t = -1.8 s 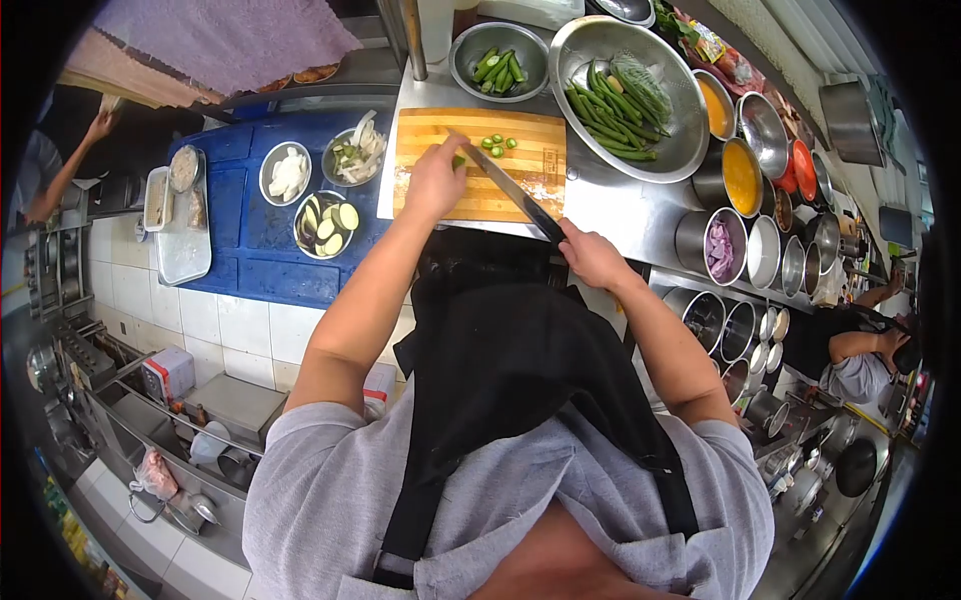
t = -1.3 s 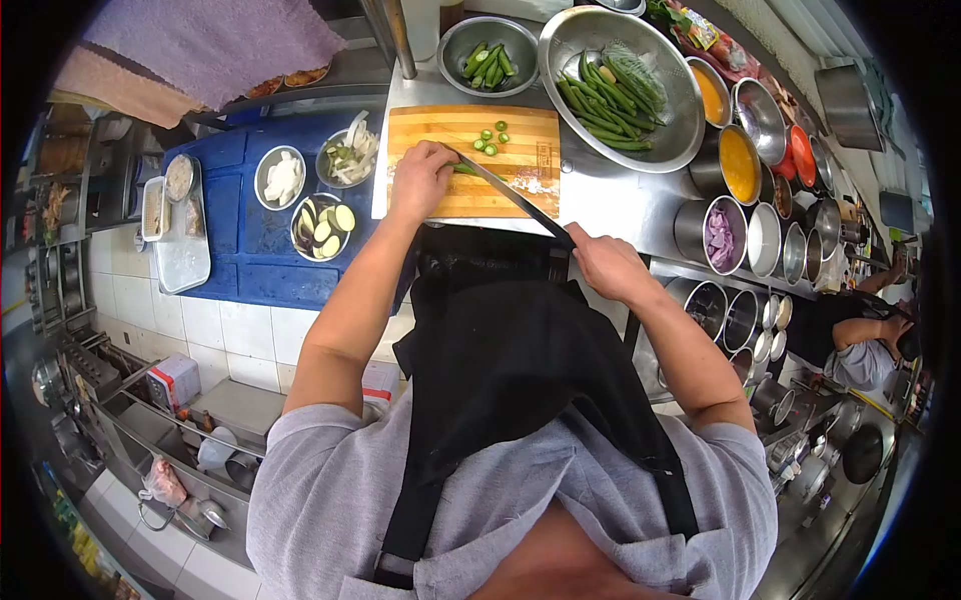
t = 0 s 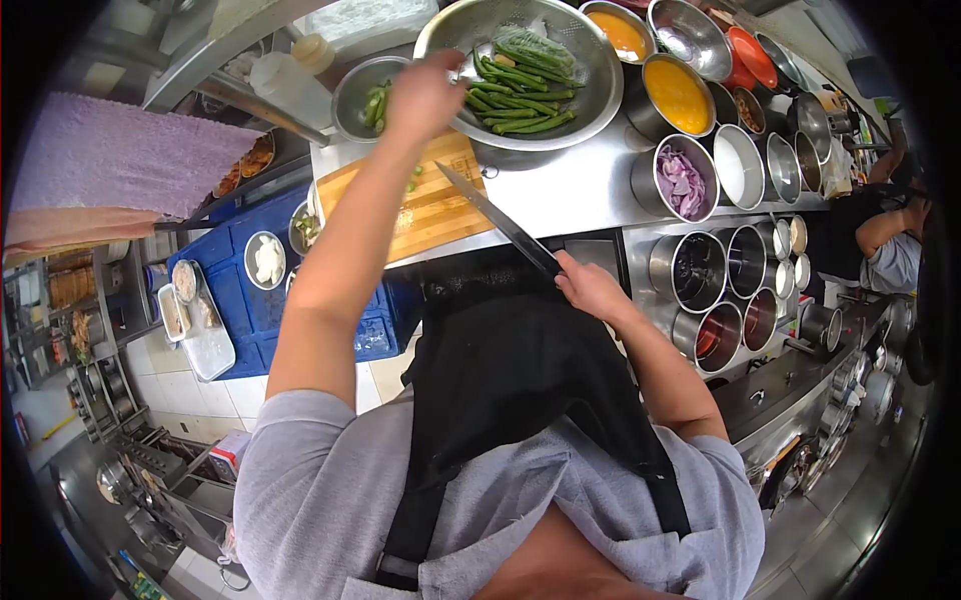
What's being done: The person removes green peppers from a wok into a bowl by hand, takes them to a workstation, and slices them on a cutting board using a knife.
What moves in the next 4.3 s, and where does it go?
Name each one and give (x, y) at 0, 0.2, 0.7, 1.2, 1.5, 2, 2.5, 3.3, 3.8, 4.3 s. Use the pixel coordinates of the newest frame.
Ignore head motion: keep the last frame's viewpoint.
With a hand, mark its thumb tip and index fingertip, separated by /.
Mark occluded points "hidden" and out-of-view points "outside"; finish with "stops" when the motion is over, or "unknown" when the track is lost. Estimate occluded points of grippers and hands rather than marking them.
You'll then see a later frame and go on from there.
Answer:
large knife with yellow handle: (515, 232) (518, 240) (496, 219) (443, 230) (446, 228) (446, 235) (474, 213) (532, 221) (520, 230) (437, 228)
green pepper: hidden hidden (384, 178) (377, 232) (385, 222) (377, 220) (377, 216) hidden hidden hidden
left hand: (464, 82)/(460, 58) (516, 119)/(517, 102) (393, 193)/(382, 172) (385, 231)/(379, 216) (387, 228)/(378, 206) (370, 226)/(369, 216) (367, 227)/(363, 211) (396, 209)/(371, 161) (411, 175)/(393, 151) (382, 183)/(368, 173)
right hand: (559, 279)/(561, 263) (563, 281)/(564, 265) (539, 264)/(539, 246) (511, 258)/(499, 244) (499, 253)/(493, 235) (510, 261)/(503, 245) (523, 255)/(523, 241) (568, 273)/(569, 263) (545, 268)/(542, 263) (452, 261)/(448, 250)

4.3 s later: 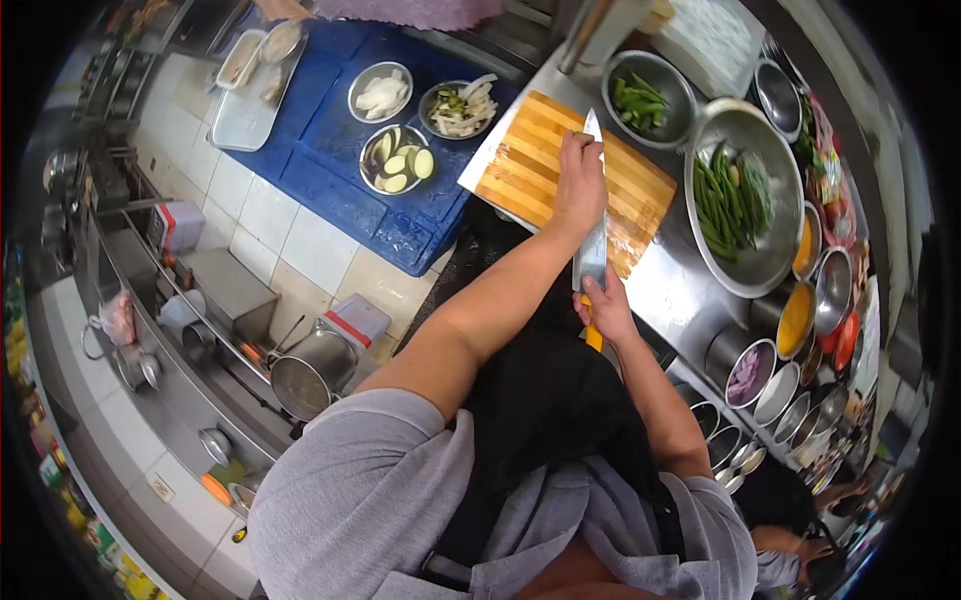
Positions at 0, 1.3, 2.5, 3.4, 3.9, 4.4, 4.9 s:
large knife with yellow handle: (593, 240) (611, 295) (632, 261) (638, 259) (619, 278) (630, 283) (640, 306)
green pepper: hidden hidden (590, 200) (594, 187) (582, 193) (577, 193) (618, 171)
left hand: (595, 163)/(596, 145) (659, 167)/(691, 156) (590, 200)/(595, 187) (592, 194)/(601, 178) (575, 190)/(583, 183) (557, 188)/(567, 179) (609, 179)/(623, 162)
right hand: (581, 277)/(580, 262) (612, 355)/(614, 356) (641, 326)/(647, 310) (639, 314)/(645, 303) (631, 341)/(638, 329) (633, 340)/(639, 327) (633, 355)/(637, 346)

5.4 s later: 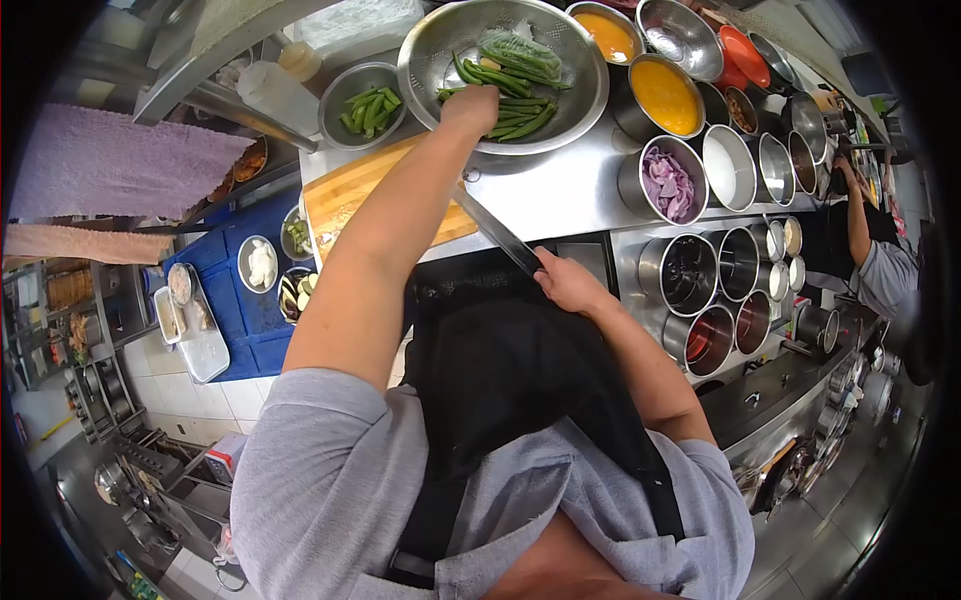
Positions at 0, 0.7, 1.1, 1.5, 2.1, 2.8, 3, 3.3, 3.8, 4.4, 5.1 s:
large knife with yellow handle: (505, 238) (459, 239) (438, 232) (441, 229) (437, 239) (491, 226) (501, 241) (503, 249) (514, 256) (500, 231) (426, 229)
green pepper: hidden hidden (371, 214) (374, 209) (373, 212) (391, 206) (363, 185) hidden hidden hidden hidden
green pepper: hidden hidden hidden hidden hidden hidden hidden hidden hidden (390, 159) (375, 224)
left hand: (488, 111)/(489, 102) (358, 201)/(351, 194) (377, 209)/(373, 202) (373, 209)/(369, 196) (365, 218)/(365, 209) (381, 213)/(383, 201) (360, 194)/(356, 176) (451, 90)/(450, 66) (547, 114)/(547, 105) (390, 172)/(386, 156) (373, 230)/(370, 211)
right hand: (538, 277)/(540, 261) (497, 274)/(497, 258) (493, 265)/(493, 252) (488, 260)/(489, 247) (494, 271)/(492, 255) (524, 273)/(524, 260) (533, 283)/(535, 269) (541, 293)/(542, 277) (548, 289)/(546, 273) (539, 278)/(538, 262) (482, 261)/(478, 247)

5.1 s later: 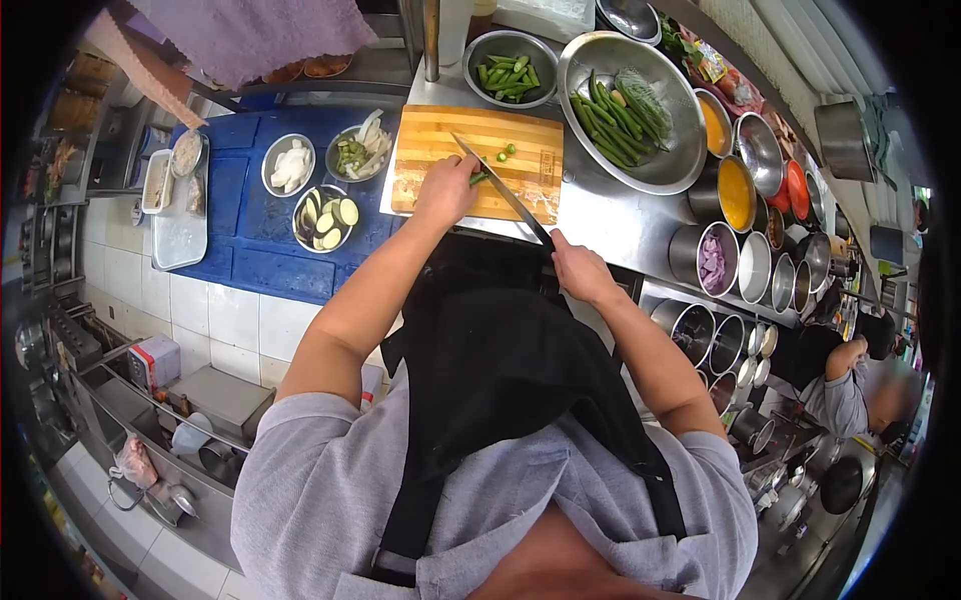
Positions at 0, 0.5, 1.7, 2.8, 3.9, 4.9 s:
large knife with yellow handle: (520, 207) (542, 206) (575, 240) (580, 251) (518, 206) (527, 202)
green pepper: hidden hidden hidden (664, 162) (465, 170) (478, 160)
left hand: (469, 184)/(476, 164) (445, 168)/(456, 160) (469, 170)/(482, 161) (655, 166)/(662, 157) (463, 176)/(467, 158) (451, 168)/(460, 158)
right hand: (560, 258)/(560, 244) (576, 258)/(579, 240) (589, 291)/(591, 282) (596, 293)/(598, 282) (557, 252)/(553, 234) (587, 255)/(572, 232)

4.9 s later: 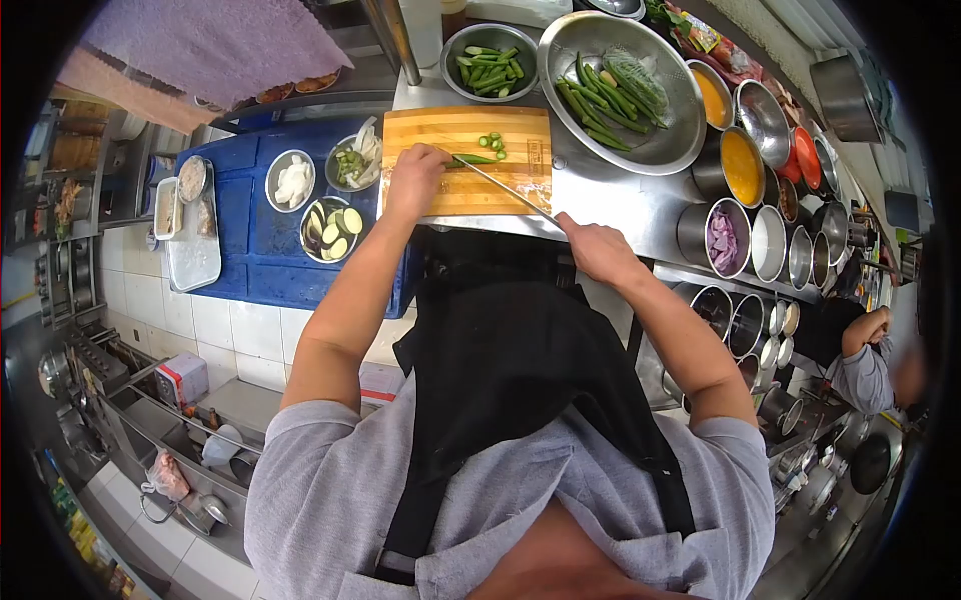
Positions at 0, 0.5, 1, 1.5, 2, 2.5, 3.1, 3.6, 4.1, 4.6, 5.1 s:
large knife with yellow handle: (520, 196) (581, 215) (583, 241) (597, 246) (537, 209) (517, 196) (525, 195) (510, 207) (577, 203) (578, 244) (578, 238)
green pepper: hidden hidden hidden (593, 102) (446, 103) (448, 164) (456, 170) (461, 171) (473, 168) (531, 57) hidden
left hand: (440, 169)/(447, 159) (468, 164)/(474, 149) (578, 75)/(592, 47) (578, 91)/(584, 87) (457, 85)/(447, 70) (453, 166)/(452, 153) (434, 162)/(438, 150) (437, 171)/(438, 160) (454, 170)/(459, 154) (536, 61)/(545, 40) (574, 98)/(574, 98)
right hand: (586, 245)/(569, 222) (608, 274)/(608, 262) (607, 294)/(610, 277) (619, 297)/(621, 281) (578, 255)/(576, 239) (574, 247)/(565, 227) (570, 242)/(564, 221) (570, 261)/(559, 238) (602, 263)/(604, 246) (602, 292)/(604, 275) (608, 288)/(610, 273)

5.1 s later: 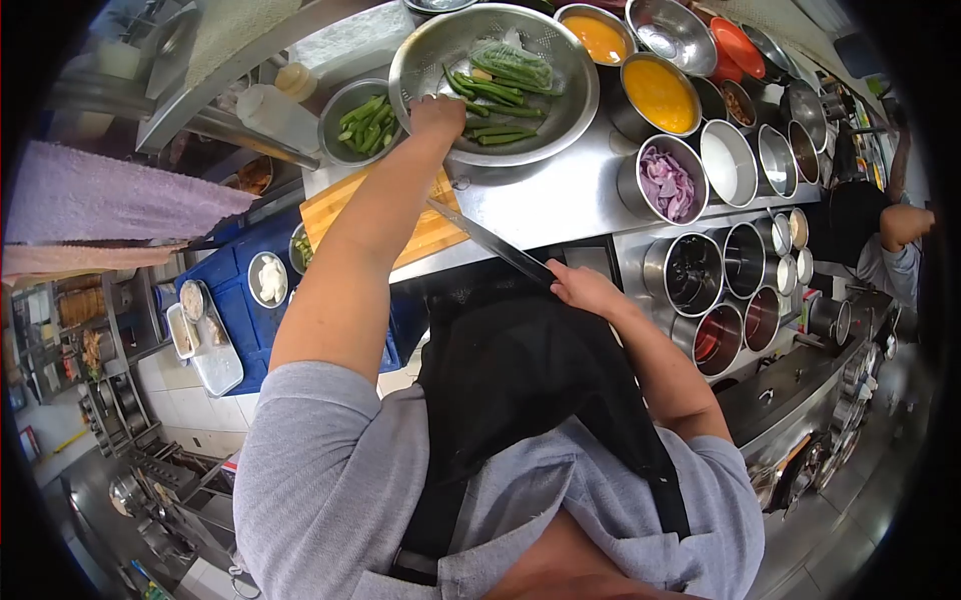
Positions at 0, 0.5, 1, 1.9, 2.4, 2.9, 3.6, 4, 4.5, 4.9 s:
large knife with yellow handle: (505, 249) (500, 245) (425, 240) (434, 230) (420, 250) (478, 228) (492, 250) (496, 250) (444, 238) (426, 248)
green pepper: hidden (333, 145) (360, 236) (348, 233) (366, 231) (359, 228) hidden hidden hidden hidden
green pepper: hidden hidden hidden hidden hidden hidden (452, 113) (409, 173) (370, 237) (367, 241)
left hand: (450, 114)/(454, 112) (344, 157)/(336, 138) (364, 237)/(357, 230) (332, 236)/(333, 219) (347, 245)/(349, 233) (346, 243)/(340, 230) (422, 110)/(428, 80) (466, 118)/(473, 111) (372, 242)/(365, 232) (370, 243)/(364, 234)
right hand: (553, 287)/(551, 270) (548, 282)/(545, 266) (478, 270)/(474, 253) (480, 262)/(477, 245) (488, 274)/(471, 255) (519, 274)/(517, 255) (537, 290)/(535, 271) (542, 285)/(540, 266) (494, 270)/(490, 253) (489, 274)/(479, 259)

